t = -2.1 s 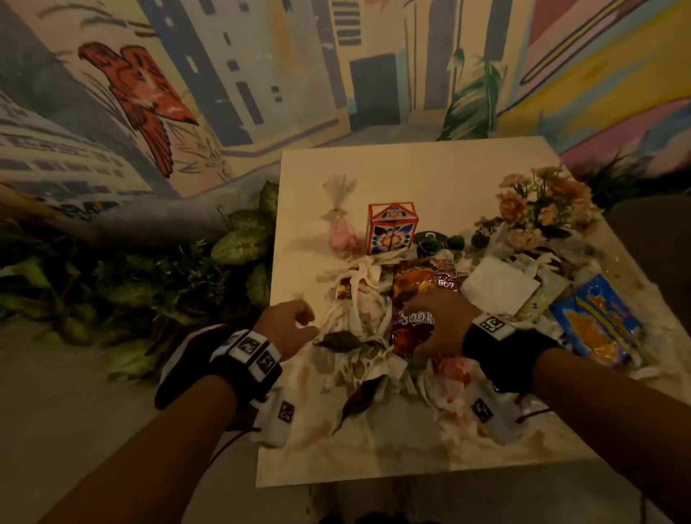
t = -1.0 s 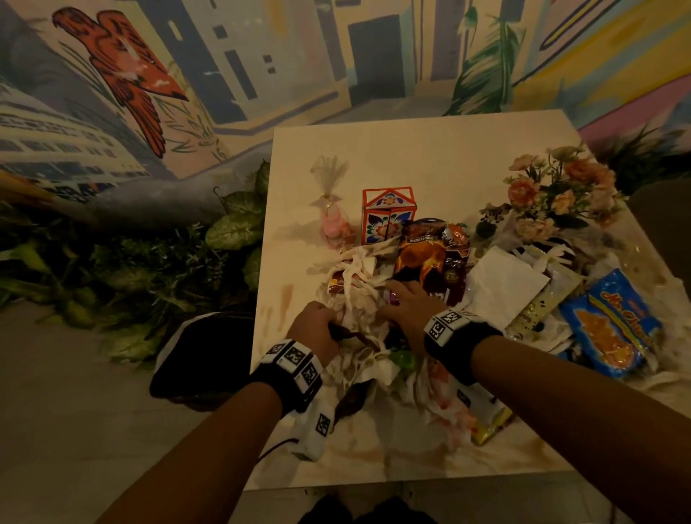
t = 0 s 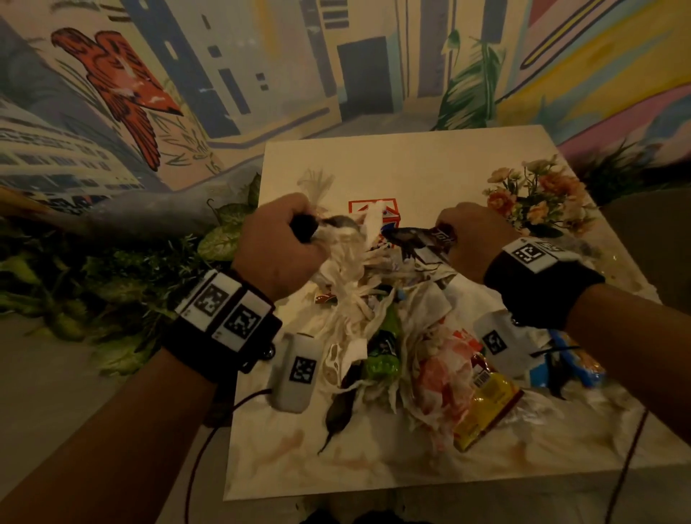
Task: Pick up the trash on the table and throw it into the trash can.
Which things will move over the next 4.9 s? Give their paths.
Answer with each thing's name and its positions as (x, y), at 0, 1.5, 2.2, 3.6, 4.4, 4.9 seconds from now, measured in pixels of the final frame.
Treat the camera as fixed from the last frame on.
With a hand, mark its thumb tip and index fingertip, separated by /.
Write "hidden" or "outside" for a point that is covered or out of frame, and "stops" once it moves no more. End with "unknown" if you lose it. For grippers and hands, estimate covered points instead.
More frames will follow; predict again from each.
dark maroon snack bag: (419, 240) hidden hidden (195, 354) (156, 351) (156, 351)
shredded paper wad with dark scrap: (337, 238) hidden hidden (171, 358) hidden hidden

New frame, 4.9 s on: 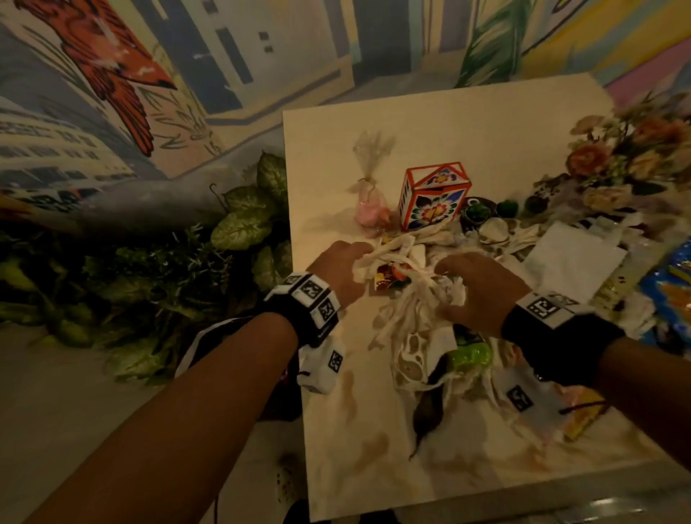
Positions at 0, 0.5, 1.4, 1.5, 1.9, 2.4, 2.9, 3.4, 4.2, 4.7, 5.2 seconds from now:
orange wrapper with paper strips: (389, 277) (394, 263) (395, 261) (390, 256) (396, 230) (375, 260) (324, 221) (218, 235) (200, 359) (205, 365) (196, 361)
bunch of long white paper strips: (426, 279) (423, 263) (433, 250) (442, 249) (472, 228) (515, 185) (475, 170) (340, 199) (227, 346) (236, 351) (244, 358)
left hand: (366, 286)/(369, 247) (402, 287)/(394, 252) (401, 258)/(393, 251) (393, 248)/(388, 244) (385, 226)/(383, 202) (364, 253)/(371, 230) (314, 209)/(323, 195) (208, 231)/(223, 210) (193, 361)/(198, 355) (195, 360)/(187, 351) (188, 317)/(188, 311)
right hand: (434, 313)/(434, 274) (418, 307)/(426, 260) (449, 274)/(448, 267) (459, 266)/(456, 247) (488, 199)/(479, 198) (524, 114)/(525, 137) (488, 128)/(485, 139) (329, 167)/(339, 183) (222, 319)/(237, 337) (234, 347)/(245, 333) (220, 313)/(228, 303)

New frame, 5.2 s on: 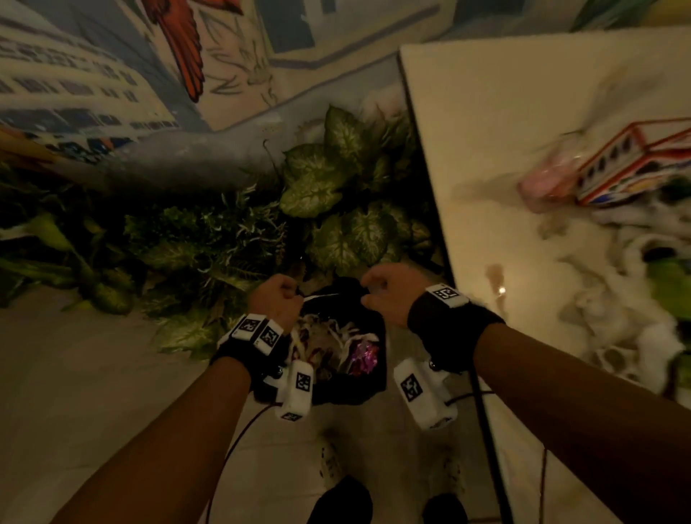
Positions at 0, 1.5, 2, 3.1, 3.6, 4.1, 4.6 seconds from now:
green plastic bottle: (669, 283) (646, 312) (637, 310) outside (503, 270) (366, 342) (348, 346)
small white paper strip: hidden (620, 277) (613, 267) outside (371, 290) (295, 329) (278, 340)
left hand: (299, 296)/(296, 288) (636, 285)/(590, 262) (611, 261)/(596, 261) outside (348, 286)/(340, 287) (294, 332)/(278, 333) (277, 344)/(274, 335)
right hand: (361, 296)/(362, 284) (685, 340)/(666, 293) (667, 320)/(662, 300) outside (535, 304)/(522, 268) (341, 354)/(333, 333) (332, 351)/(330, 327)

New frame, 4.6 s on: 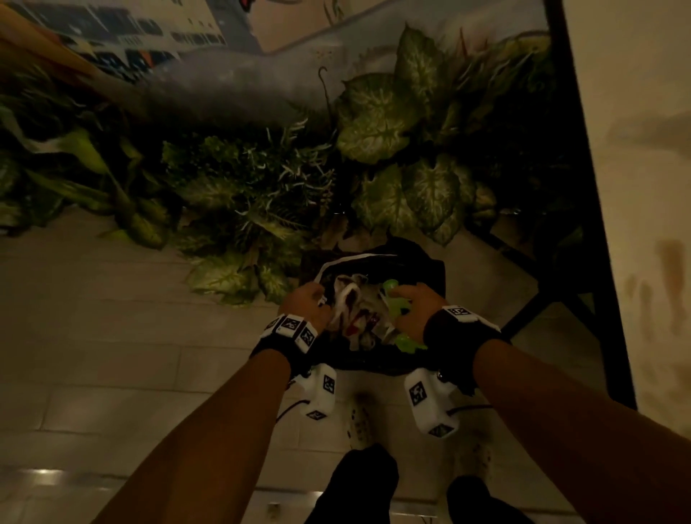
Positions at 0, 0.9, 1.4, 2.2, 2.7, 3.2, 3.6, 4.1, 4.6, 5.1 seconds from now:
green plastic bottle: (398, 316) (375, 316) stops
small white paper strip: (327, 299) (386, 283) hidden hidden hidden hidden hidden hidden hidden hidden
patterned cut-out paper scrap: outside outside outside outside outside outside outside outside (515, 230) (364, 294)
crumpled white paper: outside outside outside outside outside outside outside outside outside (471, 287)
left hand: (327, 304)/(323, 292) (391, 289)/(384, 275) (387, 290)/(382, 281) outside outside outside outside outside (520, 218)/(492, 221) (374, 288)/(349, 270)
right hand: (393, 320)/(390, 292) outside outside outside outside outside outside outside outside (473, 268)/(461, 256)

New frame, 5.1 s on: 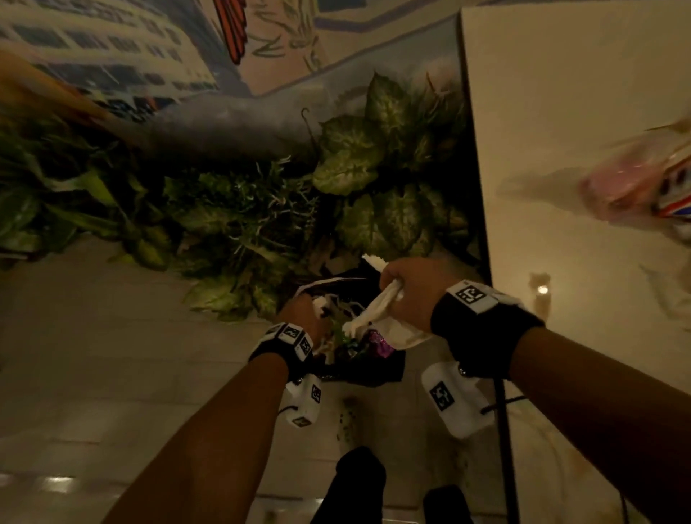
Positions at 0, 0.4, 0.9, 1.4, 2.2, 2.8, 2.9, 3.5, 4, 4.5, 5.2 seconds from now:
crumpled white paper: (387, 313) (362, 336) (341, 323) (379, 325) hidden hidden hidden hidden hidden hidden hidden
small clump of paper shreds: hidden hidden hidden hidden outside outside outside outside outside outside (594, 229)
left hand: (329, 310)/(311, 295) (328, 333)/(315, 304) (302, 320)/(306, 320) (381, 237)/(382, 231) outside outside outside outside outside outside (565, 225)/(565, 232)
right hand: (386, 298)/(380, 288) (367, 328)/(362, 318) (351, 326)/(351, 294) (472, 274)/(463, 232) outside outside outside outside outside outside outside

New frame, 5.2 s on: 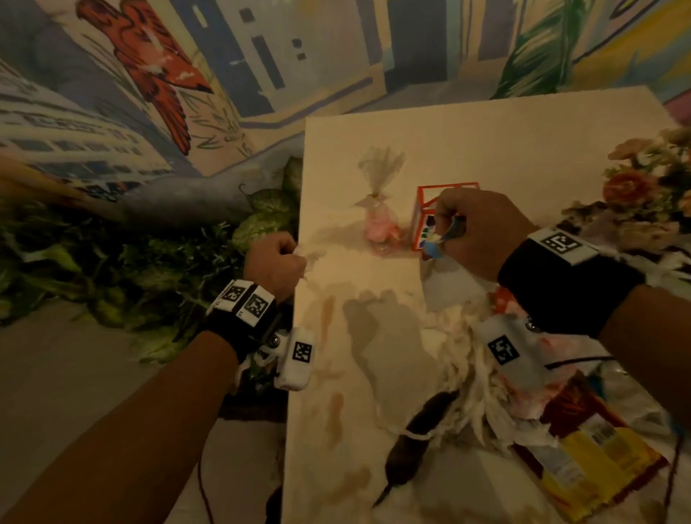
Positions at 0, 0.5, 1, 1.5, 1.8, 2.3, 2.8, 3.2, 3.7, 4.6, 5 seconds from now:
small clump of paper shreds: (306, 260) (204, 338) (221, 346) (218, 348) (218, 348) hidden hidden hidden hidden hidden hidden
white pouch with blue spout: (448, 276) (226, 322) (226, 349) (228, 346) (228, 346) hidden hidden hidden hidden hidden hidden
red and white plastic wrapper: (534, 351) (534, 351) (534, 351) (534, 351) (534, 351) (534, 351) (534, 351) (556, 313) (560, 291) (598, 326) (597, 317)
long dark leaf tangled in paper strips: (412, 443) (412, 443) (412, 443) (412, 443) (412, 443) (412, 443) (412, 443) (412, 443) (427, 424) (457, 303) (424, 266)
left hand: (298, 259)/(295, 263) (193, 330)/(188, 331) (215, 349)/(215, 340) (194, 343)/(195, 341) (194, 310)/(195, 308) (324, 282)/(324, 278) (448, 341)/(440, 275) (462, 395)/(465, 306) (447, 341)/(444, 333) (433, 250)/(417, 242) (381, 209)/(367, 204)
right hand: (444, 243)/(445, 232) (228, 294)/(224, 286) (234, 328)/(232, 322) (228, 342)/(242, 328) (205, 322)/(216, 308) (436, 365)/(433, 337) (523, 383)/(513, 316) (505, 374)/(483, 318) (516, 340)/(515, 315) (552, 292)/(559, 276) (552, 271)/(564, 269)

